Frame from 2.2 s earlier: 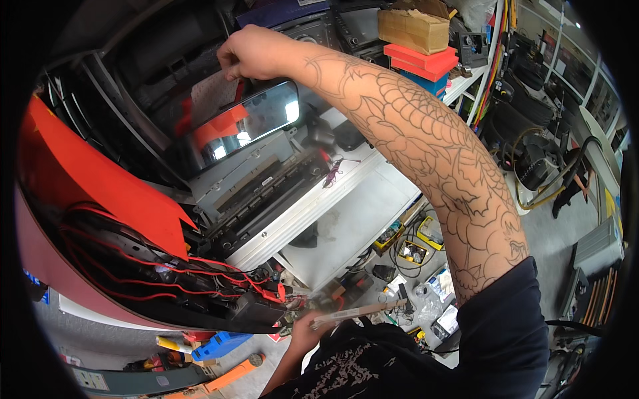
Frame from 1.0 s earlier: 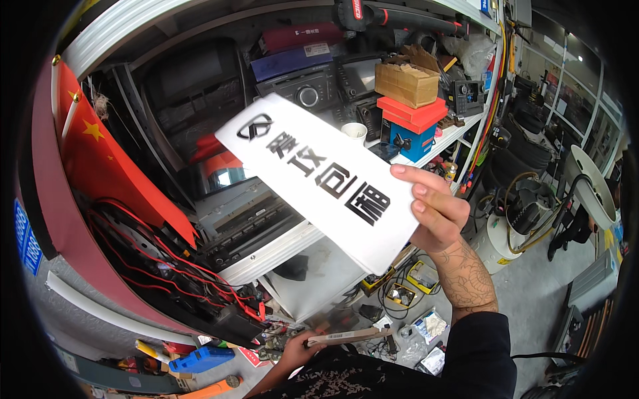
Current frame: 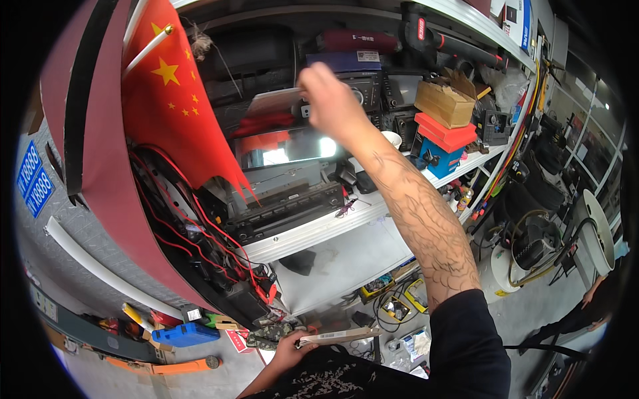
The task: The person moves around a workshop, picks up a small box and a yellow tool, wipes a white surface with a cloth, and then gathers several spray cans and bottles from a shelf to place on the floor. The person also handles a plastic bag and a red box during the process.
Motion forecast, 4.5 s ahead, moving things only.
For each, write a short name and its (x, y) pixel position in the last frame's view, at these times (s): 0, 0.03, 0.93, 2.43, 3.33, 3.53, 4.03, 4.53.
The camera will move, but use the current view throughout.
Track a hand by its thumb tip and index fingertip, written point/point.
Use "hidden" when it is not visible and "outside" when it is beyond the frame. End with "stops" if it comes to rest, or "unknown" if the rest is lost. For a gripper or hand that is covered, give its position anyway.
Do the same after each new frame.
white sign with black Chinese characters: (274, 102) (274, 102) (276, 113) (276, 115) hidden hidden hidden hidden
flat brown cardboard package: (337, 336) (339, 336) (336, 338) (407, 167) (378, 163) (374, 163) (285, 117) hidden
left hand: (317, 346)/(313, 337) (316, 347)/(313, 338) (313, 345)/(309, 337) (341, 290)/(363, 297) (316, 332)/(321, 332) (318, 335)/(323, 337) (325, 313)/(325, 316) (288, 255)/(274, 247)
right hand: (313, 98)/(305, 88) (307, 98)/(299, 89) (287, 114)/(290, 106) (423, 172)/(445, 145) (392, 184)/(398, 172) (392, 193)/(402, 174) (393, 354)/(405, 335) outside

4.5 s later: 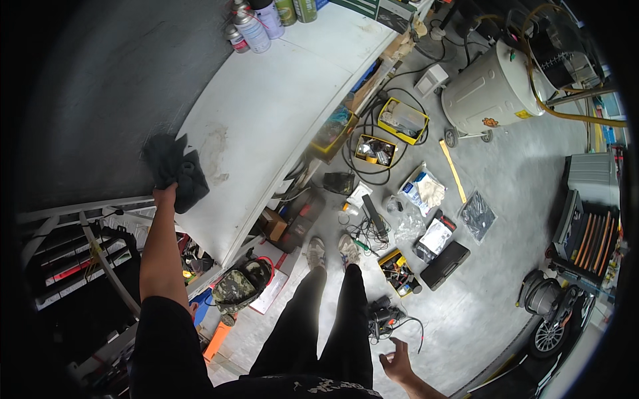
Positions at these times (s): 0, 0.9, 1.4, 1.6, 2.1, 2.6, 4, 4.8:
dark gray cloth: (178, 172) (392, 280) (425, 290) (408, 301) (396, 312) (348, 294) (346, 39) (237, 203)
left hand: (175, 179)/(156, 181) (358, 262)/(357, 256) (375, 269)/(399, 271) (373, 274)/(381, 275) (358, 298)/(371, 290) (323, 283)/(316, 269) (346, 193)/(348, 182) (302, 274)/(308, 269)
right hand: (382, 357)/(393, 339) (410, 302)/(415, 293) (392, 351)/(407, 323) (406, 334)/(431, 296) (431, 309)/(409, 301) (385, 325)/(374, 315) (345, 40)/(349, 26) (213, 238)/(212, 235)

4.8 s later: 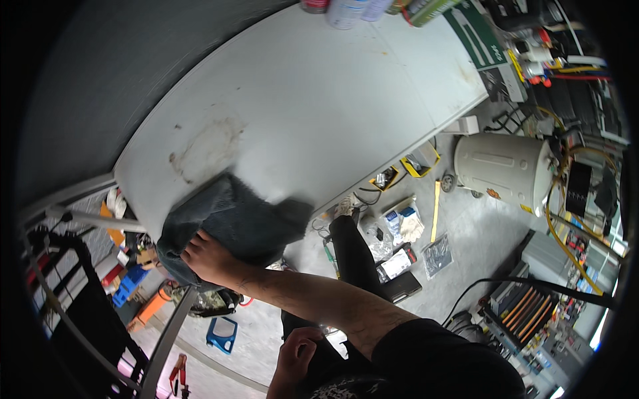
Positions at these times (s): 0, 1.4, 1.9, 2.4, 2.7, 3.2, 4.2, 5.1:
dark gray cloth: (232, 227) (171, 260) (246, 112) (169, 228) (186, 267) (305, 293) (182, 248) (401, 88)
left hand: (312, 341)/(316, 334) (312, 339)/(314, 334) (316, 331)/(319, 325) (305, 346)/(306, 337) (299, 350)/(300, 341) (315, 339)/(321, 329) (313, 339)/(317, 330) (340, 308)/(347, 301)
right hand: (191, 262)/(190, 255) (192, 254)/(182, 247) (217, 83)/(234, 51) (142, 214)/(127, 200) (178, 258)/(171, 253) (331, 288)/(306, 281) (202, 261)/(183, 251) (406, 74)/(395, 48)

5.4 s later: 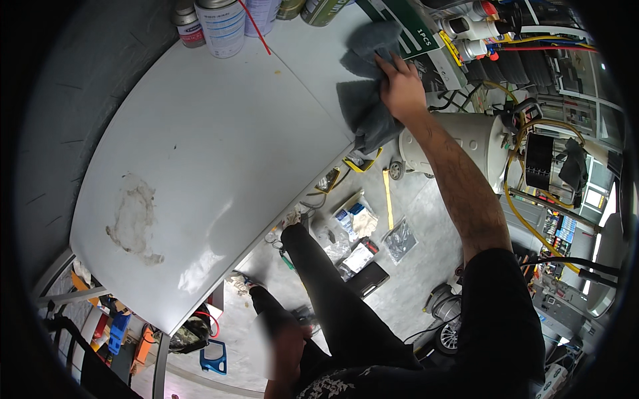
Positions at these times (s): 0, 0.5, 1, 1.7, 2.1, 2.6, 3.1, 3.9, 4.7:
dark gray cloth: (371, 90) (285, 176) (191, 327) (144, 217) (154, 300) (277, 327) (270, 322) (268, 350) (349, 397)
left hand: (300, 337)/(306, 328) (288, 349)/(290, 342) (295, 373)/(294, 361) (288, 377)/(289, 365) (281, 381)/(284, 370) (287, 365)/(280, 351) (287, 360)/(269, 338) (284, 362)/(272, 356) outside
right hand: (386, 82)/(376, 59) (324, 146)/(306, 111) (193, 339)/(179, 341) (107, 210)/(94, 188) (149, 319)/(140, 315) (271, 325)/(259, 313) (284, 354)/(282, 332) (296, 376)/(304, 355) outside

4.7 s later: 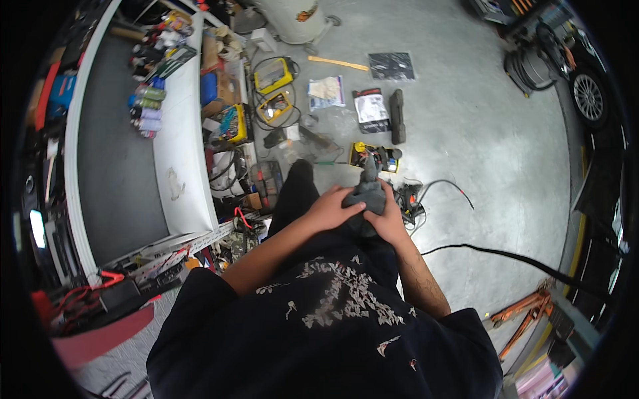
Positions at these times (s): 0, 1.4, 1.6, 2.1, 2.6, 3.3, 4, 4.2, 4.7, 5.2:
dark gray cloth: (366, 197) (191, 135) (198, 127) (227, 69) (196, 86) (168, 151) stops
green spray can with clear cap: (151, 93) (151, 93) (151, 93) (151, 93) (151, 93) (151, 93) (147, 96) (148, 95) (188, 74) (301, 65)
pair of white-blue and lavender spray cans: (148, 125) (148, 125) (148, 125) (148, 125) (148, 125) (148, 125) (145, 129) (147, 131) (153, 129) (223, 44)
left hand: (362, 207)/(353, 190) (187, 153)/(183, 139) (191, 143)/(187, 131) (214, 74)/(214, 71) (191, 89)/(187, 92) (156, 154)/(147, 161) (154, 130)/(143, 142) (153, 134)/(146, 143) (155, 145)/(147, 149) (236, 70)/(229, 66)
right hand: (365, 213)/(378, 179) (189, 143)/(184, 116) (190, 134)/(189, 109) (219, 67)/(222, 48) (188, 74)/(190, 70) (187, 72)/(189, 68) (149, 94)/(141, 87) (153, 93)/(146, 85) (185, 77)/(181, 59) (293, 64)/(303, 54)

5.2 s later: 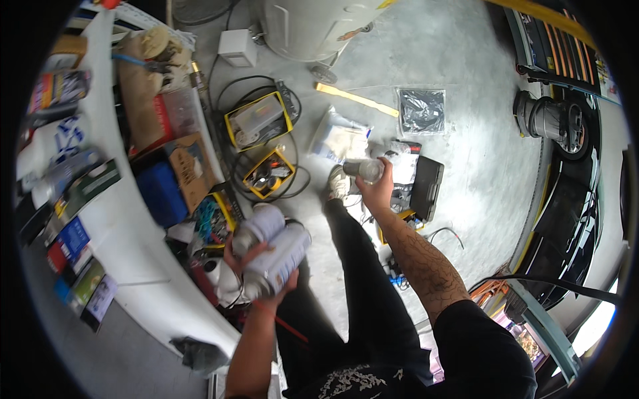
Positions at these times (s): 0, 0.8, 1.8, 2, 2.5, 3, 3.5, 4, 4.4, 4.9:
green spray can with clear cap: (364, 170) (366, 104) (347, 116) stops
pair of white-blue and lavender spray cans: (270, 251) (323, 109) (123, 245) hidden hidden hidden hidden hidden hidden hidden
pair of black-capped lavender and red spray cans: (99, 302) hidden (102, 303) (102, 302) (104, 299) (108, 303) (107, 297) (110, 295) (143, 329) (177, 361)
green spray can with white nozzle: (87, 284) (87, 284) (87, 284) (87, 284) (84, 294) (82, 297) (88, 291) (94, 284) (96, 280) (99, 274)
left hand: (298, 268)/(265, 248) (320, 127)/(326, 105) (94, 313)/(74, 319) (98, 310)/(77, 311) (104, 306)/(88, 313) (109, 305)/(96, 319) (108, 298)/(92, 317) (113, 306)/(92, 313) (147, 335)/(124, 342) (192, 377)/(161, 370)
right hand: (359, 177)/(379, 159) (362, 112)/(380, 96) (88, 294)/(69, 293) (80, 306)/(59, 309) (88, 297)/(73, 303) (92, 308)/(80, 314) (92, 303)/(84, 306) (90, 307)/(83, 305) (92, 305)/(85, 307) (94, 303)/(92, 296)

